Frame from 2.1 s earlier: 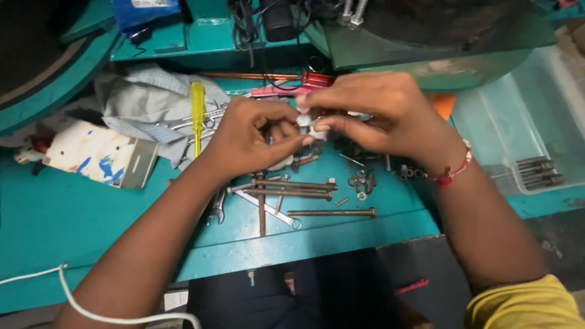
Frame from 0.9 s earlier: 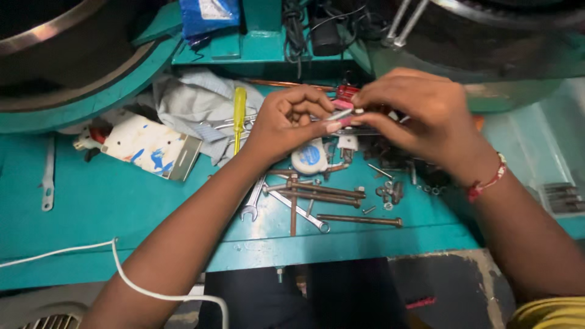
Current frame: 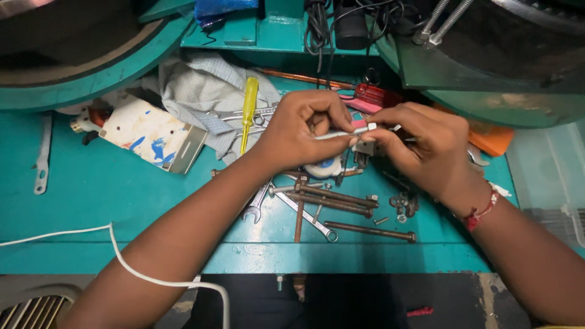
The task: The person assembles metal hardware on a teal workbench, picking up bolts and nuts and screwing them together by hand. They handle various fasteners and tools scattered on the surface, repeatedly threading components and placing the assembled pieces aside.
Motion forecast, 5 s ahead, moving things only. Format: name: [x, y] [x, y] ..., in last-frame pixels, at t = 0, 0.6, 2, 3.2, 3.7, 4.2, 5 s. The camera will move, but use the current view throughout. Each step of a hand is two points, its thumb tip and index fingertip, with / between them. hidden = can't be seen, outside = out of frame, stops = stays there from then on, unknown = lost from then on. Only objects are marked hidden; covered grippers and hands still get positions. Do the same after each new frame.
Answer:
long silver hex bolt: [336, 134] [333, 137] [336, 141] [351, 136] [362, 143] [353, 145] [360, 166]
silver hex nut: [371, 127] [363, 135] [370, 137] [366, 137] [375, 142] [364, 146] [373, 167]
left hand: [354, 143]/[342, 133] [352, 147]/[345, 137] [354, 148]/[349, 141] [345, 142]/[339, 133] [356, 152]/[344, 149] [342, 144]/[338, 139] [356, 163]/[368, 163]
right hand: [368, 134]/[374, 118] [370, 135]/[376, 127] [367, 145]/[367, 136] [364, 147]/[373, 125] [366, 150]/[373, 140] [355, 166]/[373, 121] [361, 175]/[375, 151]

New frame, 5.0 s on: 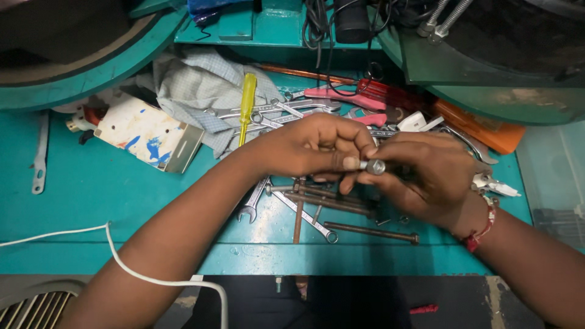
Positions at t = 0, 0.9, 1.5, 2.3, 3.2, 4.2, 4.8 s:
long silver hex bolt: [362, 165] [370, 165] [353, 142] [373, 129] [388, 136] [378, 139] [377, 133]
silver hex nut: [376, 167] [384, 169] [376, 141] [387, 128] [401, 130] [386, 136] [397, 128]
left hand: [358, 163]/[370, 162] [369, 161]/[360, 181] [365, 147]/[362, 153] [374, 139]/[362, 144] [381, 139]/[358, 170] [374, 133]/[386, 162] [370, 128]/[380, 155]
right hand: [363, 176]/[377, 151] [363, 177]/[393, 166] [383, 142]/[381, 127] [386, 123]/[397, 128] [394, 152]/[398, 104] [414, 139]/[402, 131] [407, 140]/[408, 132]

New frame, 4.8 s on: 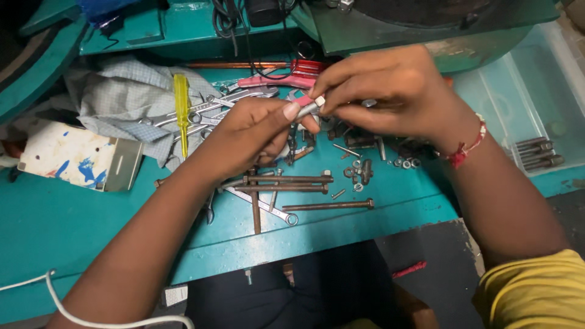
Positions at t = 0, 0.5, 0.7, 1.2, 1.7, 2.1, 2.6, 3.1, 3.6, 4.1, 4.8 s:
long silver hex bolt: [304, 111] [282, 91] [272, 78] [273, 112] [262, 124] [268, 124] [276, 111] [286, 112] [280, 115] [290, 118] [272, 109]
silver hex nut: [326, 173] [326, 173] [326, 173] [316, 151] [326, 125] [316, 122] [319, 94] [325, 93] [323, 96] [320, 106] [311, 92]
left hand: [293, 107]/[315, 132] [268, 87]/[293, 112] [259, 80]/[281, 95] [285, 119]/[291, 109] [287, 129]/[288, 122] [292, 133]/[282, 126] [294, 119]/[287, 100] [300, 122]/[299, 98] [296, 119]/[296, 104] [298, 129]/[292, 111] [284, 115]/[276, 87]
right hand: [333, 112]/[331, 104] [353, 143]/[342, 132] [340, 160]/[329, 139] [323, 164]/[314, 147] [314, 141]/[324, 112] [309, 136]/[315, 108] [320, 98]/[317, 81] [323, 94]/[323, 79] [319, 98]/[320, 81] [311, 100]/[318, 102] [321, 127]/[310, 95]

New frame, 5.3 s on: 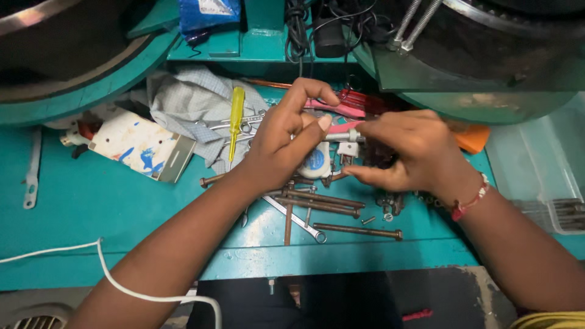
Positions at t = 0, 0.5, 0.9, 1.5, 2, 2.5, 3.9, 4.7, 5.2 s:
long silver hex bolt: [333, 136] [329, 132] [335, 137] [326, 134] [340, 123] [343, 125] stops
silver hex nut: [353, 135] [342, 132] [338, 137] [326, 133] [348, 124] [346, 135] stops
left hand: [325, 124]/[331, 102] [320, 118]/[322, 101] [326, 122]/[330, 104] [318, 114]/[321, 101] [324, 117]/[330, 64] [346, 149]/[350, 138] [348, 145]/[353, 124] [344, 144]/[338, 129] [344, 144]/[342, 131]
right hand: [350, 166]/[362, 129] [346, 173]/[354, 127] [347, 163]/[355, 114] [342, 153]/[350, 108] [374, 125]/[360, 145] [361, 144]/[337, 157] [349, 154]/[339, 136] [350, 149]/[338, 137] [346, 152]/[345, 110]

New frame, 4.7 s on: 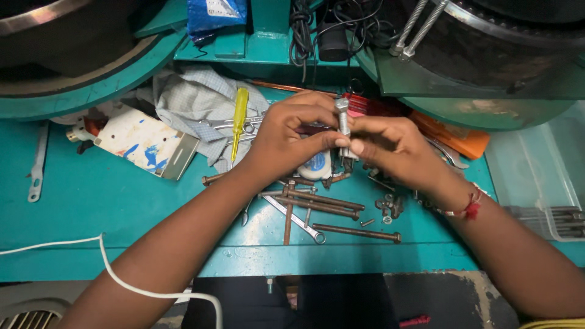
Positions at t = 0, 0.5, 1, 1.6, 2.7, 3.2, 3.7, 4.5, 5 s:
long silver hex bolt: [345, 126] [346, 127] [343, 131] [339, 122] [346, 133] [349, 134] [351, 120] [354, 118] [352, 115]
silver hex nut: [345, 132] [346, 133] [345, 133] [341, 125] hidden [349, 132] [339, 121] [341, 118] [338, 114]
left hand: [346, 145]/[341, 130] [346, 145]/[344, 132] [346, 149]/[347, 130] [340, 137]/[342, 121] [337, 143]/[347, 125] [347, 150]/[350, 125] [346, 136]/[341, 113] [345, 129]/[346, 108] [342, 126]/[342, 104]
right hand: [352, 150]/[340, 138] [348, 153]/[347, 112] [345, 151]/[354, 94] [351, 146]/[350, 99] [351, 147]/[358, 83] [356, 139]/[359, 70] [372, 126]/[374, 110] [368, 127]/[378, 96] [372, 128]/[384, 75]

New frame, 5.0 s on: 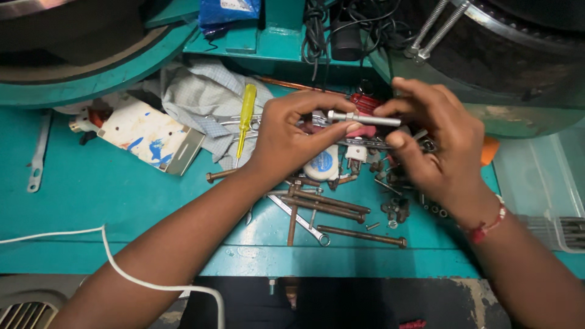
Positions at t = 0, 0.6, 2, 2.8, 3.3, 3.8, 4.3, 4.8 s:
long silver hex bolt: [364, 119] [366, 118] [364, 116] [364, 131] [360, 126] [361, 116] stops
silver hex nut: [350, 117] [351, 116] [349, 112] [351, 121] [347, 115] [339, 101] stops
left hand: [354, 129]/[354, 107] [350, 130]/[352, 108] [350, 124]/[347, 100] [350, 139]/[330, 58] [346, 128]/[328, 52] [341, 118]/[315, 38] stops
right hand: [385, 132]/[399, 79] [382, 126]/[391, 111] [387, 126]/[389, 99] [365, 151]/[368, 122] [366, 140]/[376, 125] [383, 133]/[391, 119] [387, 125]/[392, 121] [381, 124]/[390, 111]

